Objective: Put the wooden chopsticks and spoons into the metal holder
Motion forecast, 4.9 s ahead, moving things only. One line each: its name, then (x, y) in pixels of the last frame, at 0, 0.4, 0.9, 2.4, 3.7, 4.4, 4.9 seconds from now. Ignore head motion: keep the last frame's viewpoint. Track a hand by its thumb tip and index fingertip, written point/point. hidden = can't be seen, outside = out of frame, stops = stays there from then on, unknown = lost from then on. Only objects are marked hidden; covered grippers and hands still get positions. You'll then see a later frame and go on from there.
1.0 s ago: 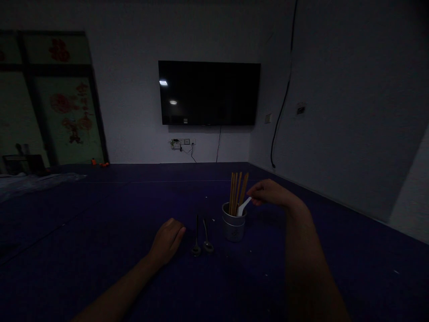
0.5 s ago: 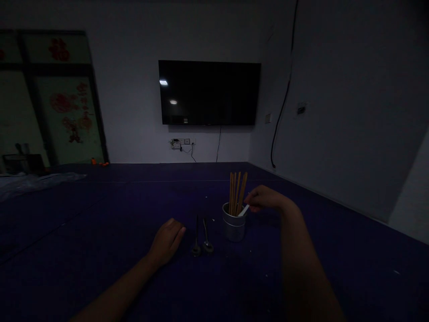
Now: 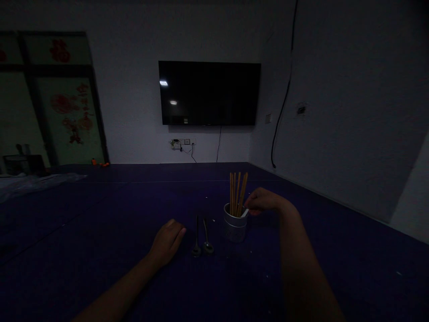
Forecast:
white soup spoon: (245, 214) (245, 214) (246, 214) (224, 209) stops
small metal spoon: (197, 239) (197, 239) (197, 239) (197, 239) (198, 228) (199, 229) (207, 222)
bunch of wooden chopsticks: (237, 193) (237, 193) (237, 193) (239, 194) (239, 178) stops
left hand: (185, 231)/(185, 238) (186, 231)/(186, 237) (186, 231)/(185, 239) (187, 232)/(184, 241) (200, 257)/(206, 244) (203, 262)/(207, 240) (204, 262)/(206, 235)
right hand: (246, 208)/(245, 210) (245, 211)/(245, 212) (242, 210)/(247, 211) (240, 213)/(236, 213) (240, 201)/(246, 207) (213, 203)/(210, 209) (214, 201)/(212, 207)

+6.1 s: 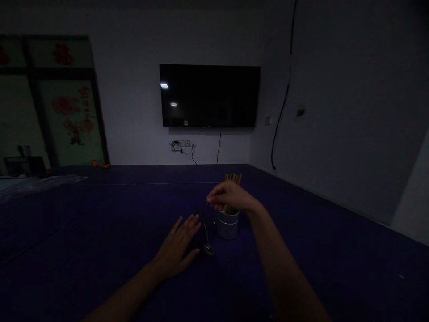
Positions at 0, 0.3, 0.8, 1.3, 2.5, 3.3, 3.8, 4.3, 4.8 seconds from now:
small metal spoon: (207, 207) (215, 200) (245, 191) (237, 199) (238, 203) (239, 194) hidden hidden hidden
left hand: (197, 249)/(202, 225) (194, 246)/(200, 223) (193, 254)/(201, 235) (194, 253)/(200, 238) (202, 270)/(213, 255) (204, 273)/(212, 266) (207, 275)/(216, 261) (208, 276)/(216, 264) (211, 276)/(220, 259)
right hand: (204, 201)/(206, 202) (226, 171)/(228, 177) (261, 166)/(263, 172) (240, 179)/(240, 185) (238, 191)/(242, 197) (242, 177)/(244, 185) (226, 180)/(230, 191) (225, 183)/(230, 195) (225, 184)/(231, 196)

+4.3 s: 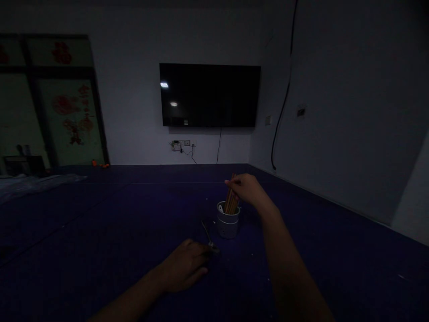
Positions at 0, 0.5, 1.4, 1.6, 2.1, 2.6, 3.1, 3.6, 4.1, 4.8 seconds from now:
large metal spoon: (209, 238) (209, 238) (214, 217) (215, 219) (228, 190) (234, 195) (234, 201) (230, 204) (229, 204) (230, 195)
left hand: (208, 275)/(216, 263) (211, 275)/(220, 258) (205, 260)/(215, 244) (207, 262)/(216, 246) (205, 261)/(203, 260) (196, 250)/(197, 251) (197, 251)/(198, 253) (196, 251)/(197, 255) (197, 251)/(197, 255) (195, 248)/(196, 252)
right hand: (225, 182)/(230, 194) (225, 183)/(231, 195) (208, 195)/(213, 203) (209, 196)/(212, 199) (234, 168)/(236, 172) (236, 179)/(238, 180) (231, 189)/(232, 192) (227, 197)/(230, 202) (228, 199)/(230, 203) (227, 180)/(225, 181)

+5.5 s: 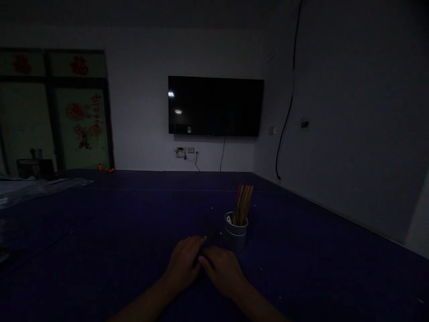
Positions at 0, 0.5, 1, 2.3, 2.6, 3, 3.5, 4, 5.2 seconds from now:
metal utensil holder: (235, 232) (235, 232) (235, 232) (281, 229) (280, 230) (279, 234) stops
white soup spoon: (229, 220) (229, 220) (229, 220) (272, 216) stops
bunch of wooden chopsticks: (243, 205) (243, 205) (243, 205) (291, 206) stops
left hand: (202, 257)/(206, 239) (200, 259)/(206, 257) (203, 256)/(207, 246) (203, 259)/(207, 249) (203, 258)/(208, 250) (203, 256)/(207, 240) (210, 277)/(216, 250) (205, 273)/(215, 255) (207, 274)/(215, 256)
right hand: (200, 257)/(199, 260) (200, 258)/(199, 262) (235, 224)/(257, 216) (267, 224)/(287, 223) unknown

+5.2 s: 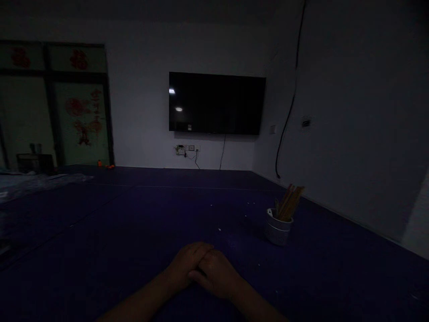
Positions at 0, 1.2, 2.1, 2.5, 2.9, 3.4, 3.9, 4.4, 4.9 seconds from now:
metal utensil holder: (278, 228) (278, 228) (278, 228) (278, 228) (278, 228) (279, 225) (278, 226) (245, 230) (203, 236)
white soup spoon: (270, 213) (270, 213) (270, 213) (270, 213) (270, 213) (270, 213) (270, 213) (238, 220) (198, 229)
bunch of wooden chopsticks: (289, 203) (289, 203) (289, 203) (289, 203) (289, 203) (289, 203) (289, 203) (250, 204) (205, 206)
left hand: (206, 267)/(215, 250) (207, 269)/(215, 251) (207, 268)/(215, 251) (207, 265)/(214, 246) (202, 250)/(208, 242) (203, 251)/(208, 244) (202, 252)/(207, 247) (208, 254)/(203, 229) (206, 251)/(199, 221)
right hand: (188, 277)/(187, 265) (188, 277)/(188, 266) (188, 277)/(188, 265) (191, 269)/(192, 264) (255, 216)/(269, 206) (264, 220)/(304, 227) (265, 221)/(286, 222) unknown

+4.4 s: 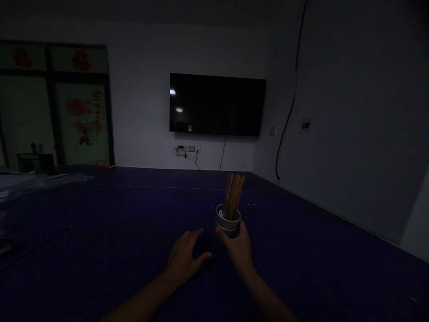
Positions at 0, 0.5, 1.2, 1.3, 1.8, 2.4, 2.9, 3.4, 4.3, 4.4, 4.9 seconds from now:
metal utensil holder: (245, 231) (204, 236) (203, 239) (203, 239) (190, 231) (157, 221) stops
white soup spoon: (237, 221) (198, 230) (198, 232) (198, 232) (185, 225) hidden hidden hidden hidden hidden hidden
bunch of wooden chopsticks: (250, 206) (205, 207) (204, 209) (204, 209) (192, 203) (154, 196) stops
left hand: (208, 254)/(204, 230) (206, 252)/(199, 222) (206, 251)/(200, 225) (206, 251)/(200, 225) (196, 241)/(184, 218) (165, 225)/(151, 214) (164, 225)/(151, 214) (165, 220)/(146, 210) (162, 194)/(158, 194) (163, 197)/(159, 196) (163, 204)/(159, 200)

